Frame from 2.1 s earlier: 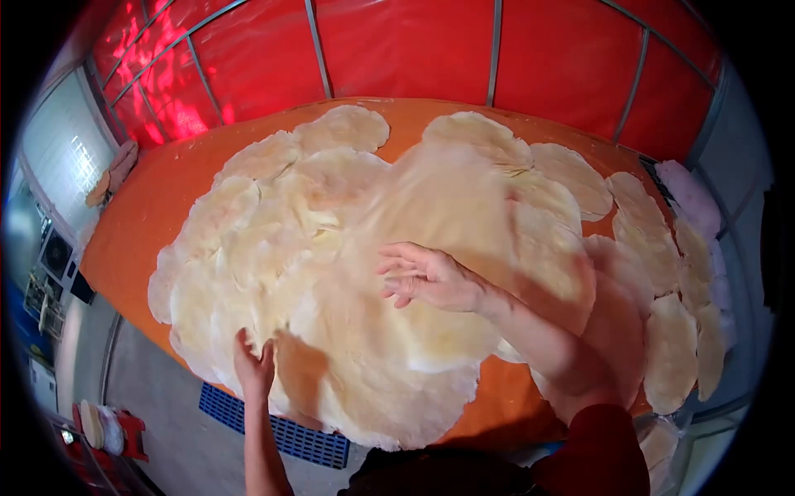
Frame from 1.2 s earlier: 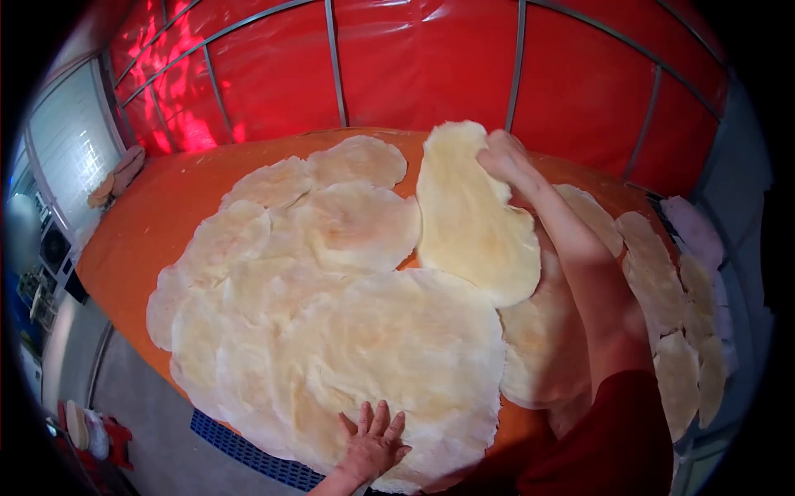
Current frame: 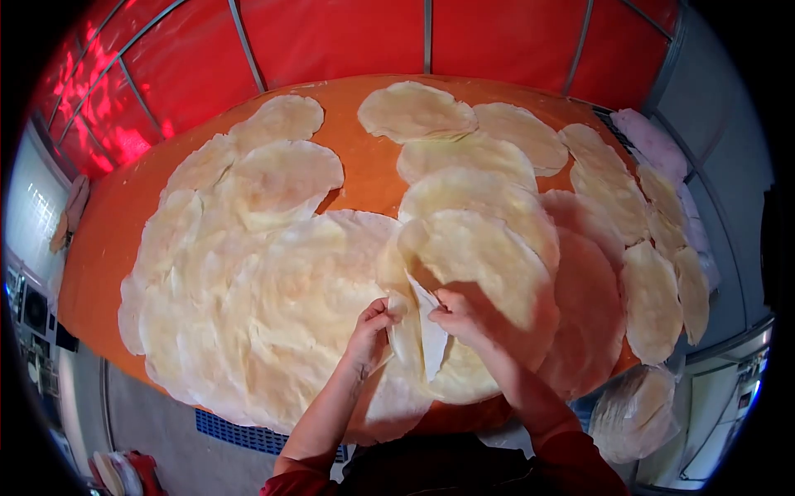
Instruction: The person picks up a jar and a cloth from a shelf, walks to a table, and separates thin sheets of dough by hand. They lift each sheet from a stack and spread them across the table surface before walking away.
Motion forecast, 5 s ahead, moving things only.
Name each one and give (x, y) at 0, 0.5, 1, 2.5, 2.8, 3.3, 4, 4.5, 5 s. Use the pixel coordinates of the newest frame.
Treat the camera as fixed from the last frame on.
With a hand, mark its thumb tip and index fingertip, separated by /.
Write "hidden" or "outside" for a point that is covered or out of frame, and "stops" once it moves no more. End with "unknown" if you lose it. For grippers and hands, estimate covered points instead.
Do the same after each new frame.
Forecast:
thin round dough sheet: (475, 304) (452, 303) (456, 298) (444, 294) (464, 288) (462, 295) (461, 303) (452, 291) (401, 206)
thin round dough sheet: (466, 298) (595, 257) (378, 98) (334, 204) (334, 204) (334, 204) (334, 204) (334, 204) hidden
thin round dough sheet: hidden hidden hidden (336, 103) (301, 164) (301, 164) (301, 164) (301, 164) hidden
thin round dough sheet: hidden hidden hidden hidden hidden (444, 297) (626, 241) (333, 104) hidden
left hand: (398, 316)/(400, 302) (377, 305)/(378, 300) (372, 303)/(376, 294) (365, 309)/(370, 295) (377, 302)/(382, 289) (401, 303)/(401, 293) (377, 311)/(381, 303) (383, 312)/(375, 281) (337, 167)/(351, 132)
right hand: (423, 315)/(426, 309) (633, 191)/(626, 198) (347, 157)/(337, 142) (365, 146)/(359, 126) (385, 290)/(392, 252) (418, 287)/(422, 289) (667, 146)/(663, 148) (384, 138)/(374, 114) (580, 210)/(584, 203)

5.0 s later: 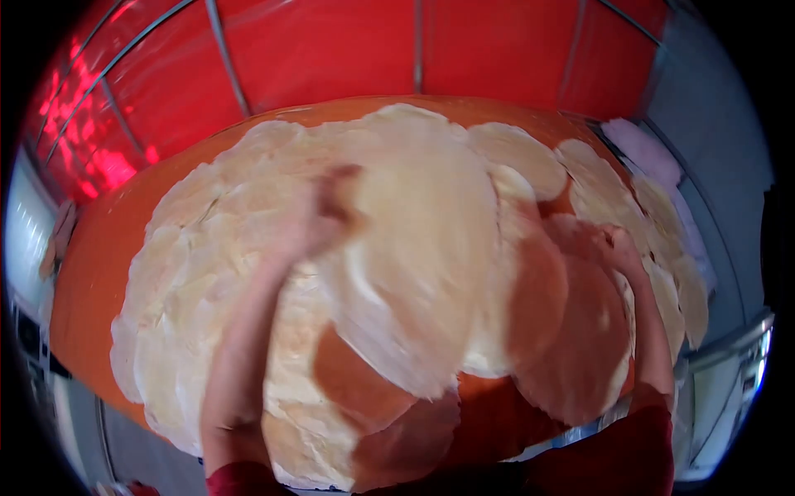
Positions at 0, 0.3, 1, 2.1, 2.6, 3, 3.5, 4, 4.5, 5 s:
thin round dough sheet: (410, 254) (367, 247) (367, 247) (367, 247) (367, 247) (367, 247) (367, 247) (367, 247) hidden hidden
stack of round dough sheets: (515, 285) (515, 285) (531, 300) (622, 354) (609, 367) (602, 368) (603, 371) (589, 378) (589, 382) (592, 362)
stack of round dough sheets: (578, 337) (579, 343) (668, 330) stops
thin round dough sheet: hidden hidden hidden (602, 344) (604, 340) (697, 265) hidden hidden hidden hidden
thin round dough sheet: hidden hidden hidden hidden hidden hidden (553, 341) (670, 222) (407, 253) (407, 253)
left hand: (343, 223)/(357, 179) (285, 259)/(276, 221) (520, 454)/(522, 436) (577, 381)/(556, 362) (542, 394)/(538, 381) (530, 388)/(540, 379) (542, 382)/(542, 380) (533, 387)/(534, 385) (525, 398)/(534, 386) (536, 390)/(538, 380)
right hand: (592, 244)/(595, 236) (573, 315)/(579, 298) (555, 302)/(557, 299) (583, 401)/(582, 345) (621, 334)/(613, 326) (686, 252)/(681, 235) (562, 376)/(559, 370) (670, 163)/(667, 157) (534, 390)/(533, 334) (563, 365)/(555, 363)

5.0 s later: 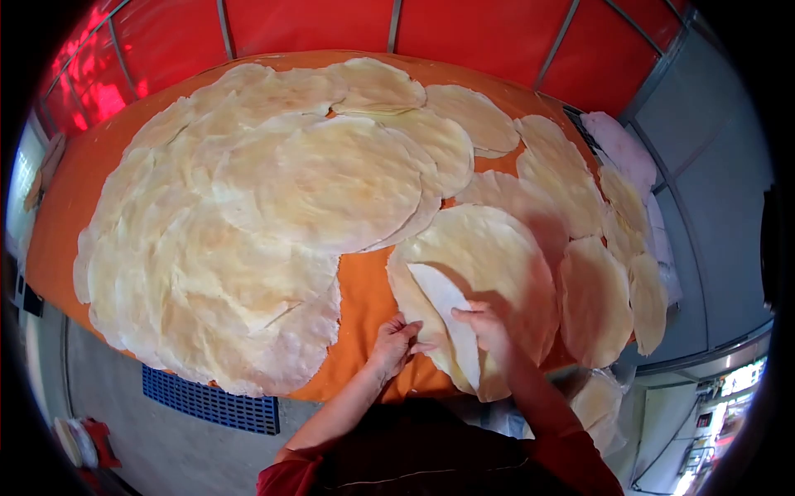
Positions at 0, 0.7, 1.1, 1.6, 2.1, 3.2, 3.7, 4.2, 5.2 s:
stack of round dough sheets: (472, 298) (473, 300) (473, 292) (464, 303) (478, 280) (462, 287) (453, 302) (458, 302) (417, 308)
thin round dough sheet: (462, 304) (563, 233) hidden hidden hidden hidden hidden hidden hidden
thin round dough sheet: hidden hidden (469, 296) (633, 273) (296, 296) (300, 300) (300, 300) (300, 300) hidden
thin round dough sheet: hidden hidden hidden hidden hidden hidden (462, 307) (457, 305) (623, 191)
left hand: (418, 326)/(423, 316) (419, 321)/(420, 306) (427, 318)/(425, 307) (407, 341)/(404, 327) (441, 343)/(422, 315) (413, 301)/(409, 297) (394, 313)/(403, 305) (390, 310)/(394, 314) (337, 321)/(343, 283)
right hand: (458, 309)/(452, 308) (523, 242)/(528, 246) (429, 310)/(434, 310) (686, 216)/(681, 218) (405, 359)/(391, 328) (438, 334)/(414, 326) (405, 322)/(413, 301) (422, 300)/(419, 299) (583, 187)/(578, 187)

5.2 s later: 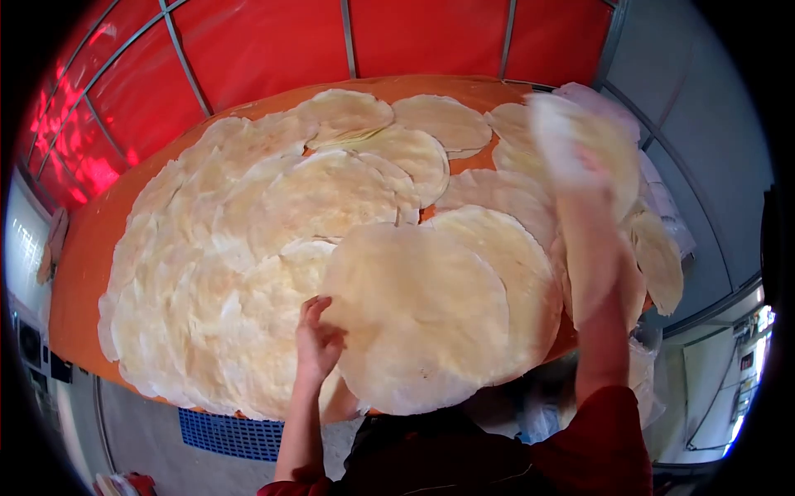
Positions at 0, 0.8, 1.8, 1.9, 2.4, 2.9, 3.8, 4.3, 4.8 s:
stack of round dough sheets: (416, 316) (364, 272) stops
stack of round dough sheets: (515, 285) (504, 291) (592, 262) (598, 247) stops
stack of round dough sheets: (410, 161) (410, 161) (410, 161) (410, 161) (407, 157) (397, 160) (505, 158) stops
stack of round dough sheets: (345, 118) (345, 118) (345, 118) (345, 118) (345, 118) (345, 118) (345, 118) (357, 108) (372, 96)
left hand: (333, 338)/(332, 304) (375, 378)/(347, 349) (493, 366)/(484, 351) (489, 364)/(478, 348) (436, 369)/(421, 356) (469, 366)/(453, 355) (467, 289)/(454, 265) unknown
right hand: (542, 162)/(537, 164) (551, 328)/(564, 312) (618, 213)/(619, 211) (560, 207)/(559, 205) (429, 173)/(432, 179) (416, 164)/(418, 167) (454, 124)/(451, 129) unknown

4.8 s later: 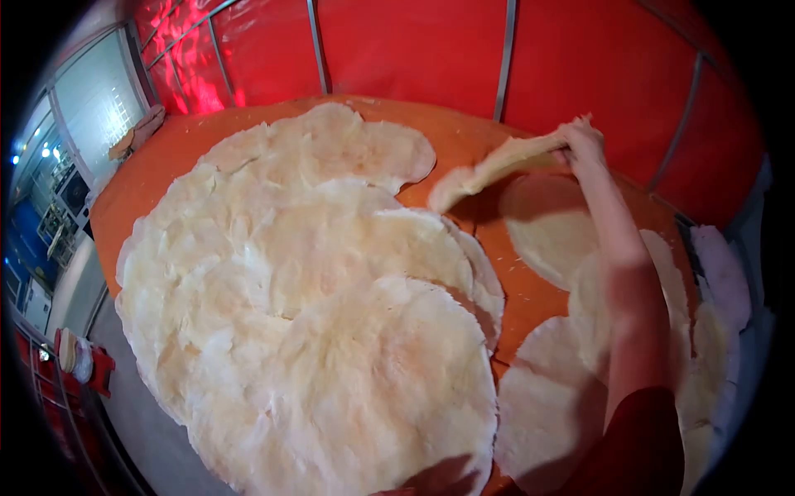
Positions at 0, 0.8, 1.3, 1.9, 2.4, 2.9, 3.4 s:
stack of round dough sheets: (509, 161) (612, 398) (617, 437) (602, 430) (599, 430) (574, 435) (576, 432)
thin round dough sheet: hidden hidden hidden (590, 427) (594, 429) (703, 376) (505, 163)
left hand: outside (548, 460)/(549, 448) (578, 462)/(575, 418) (548, 450)/(551, 421) (542, 447)/(545, 424) (507, 458)/(507, 448) (521, 461)/(528, 454)
right hand: (582, 131)/(585, 133) (587, 458)/(588, 451) outside/(612, 407) (563, 450)/(567, 431) (558, 451)/(565, 439) (755, 326)/(752, 312) (518, 263)/(518, 221)

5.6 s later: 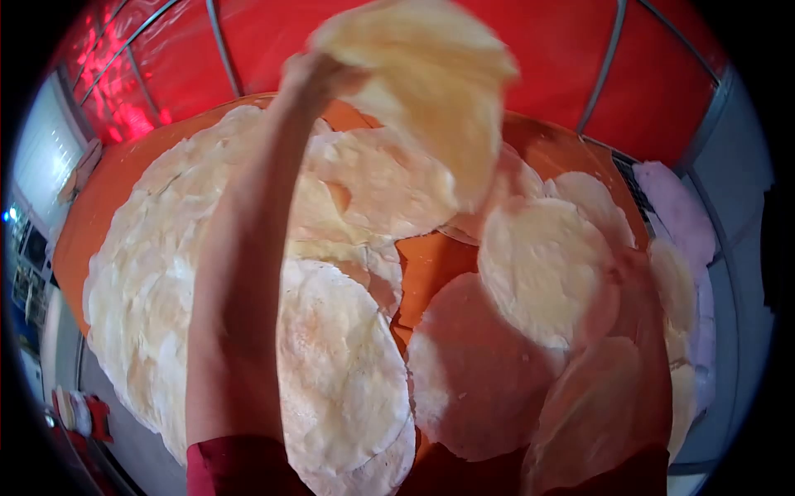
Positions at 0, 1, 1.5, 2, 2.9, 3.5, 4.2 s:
stack of round dough sheets: (547, 270) (567, 272) (577, 295) (538, 366) (502, 381) (474, 399) (480, 424)
stack of round dough sheets: (429, 87) (361, 141) stops
thin round dough sheet: hidden hidden hidden hidden (497, 388) (668, 243) (427, 284)
left hand: (339, 67)/(342, 68) (422, 404)/(418, 381) (488, 346)/(466, 328) (467, 371)/(475, 352) (428, 417)/(426, 399) (399, 433)/(401, 433) (435, 467)/(412, 421)
right hand: (607, 260)/(608, 259) (559, 275)/(559, 277) (628, 289)/(625, 296) (585, 354)/(578, 358) (454, 413)/(452, 398) (663, 174)/(649, 154) (433, 485)/(435, 400)

